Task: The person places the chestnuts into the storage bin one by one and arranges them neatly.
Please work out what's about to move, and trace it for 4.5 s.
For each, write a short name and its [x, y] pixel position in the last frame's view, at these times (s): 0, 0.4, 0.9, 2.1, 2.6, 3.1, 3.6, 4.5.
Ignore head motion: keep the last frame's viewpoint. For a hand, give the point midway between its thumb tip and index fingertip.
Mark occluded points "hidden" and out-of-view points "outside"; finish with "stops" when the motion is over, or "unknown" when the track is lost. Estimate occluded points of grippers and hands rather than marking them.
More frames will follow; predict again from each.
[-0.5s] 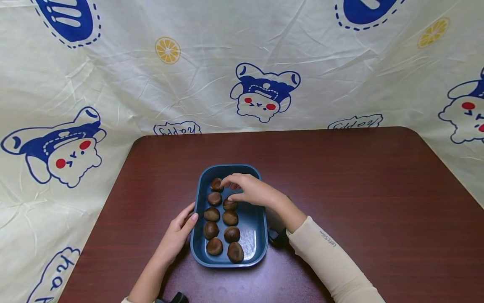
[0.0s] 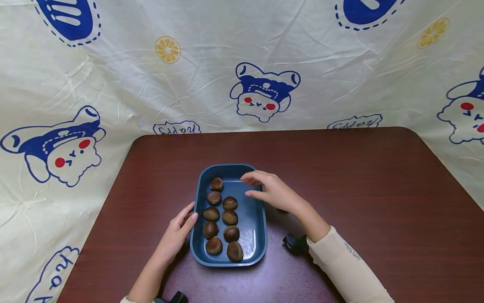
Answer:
brown chestnut: hidden [285, 204] [286, 202] [280, 187] [259, 179] [237, 180] [229, 186] hidden
right hand: [252, 186] [274, 185] [288, 198] [285, 188] [265, 180] [242, 181] [233, 186] unknown

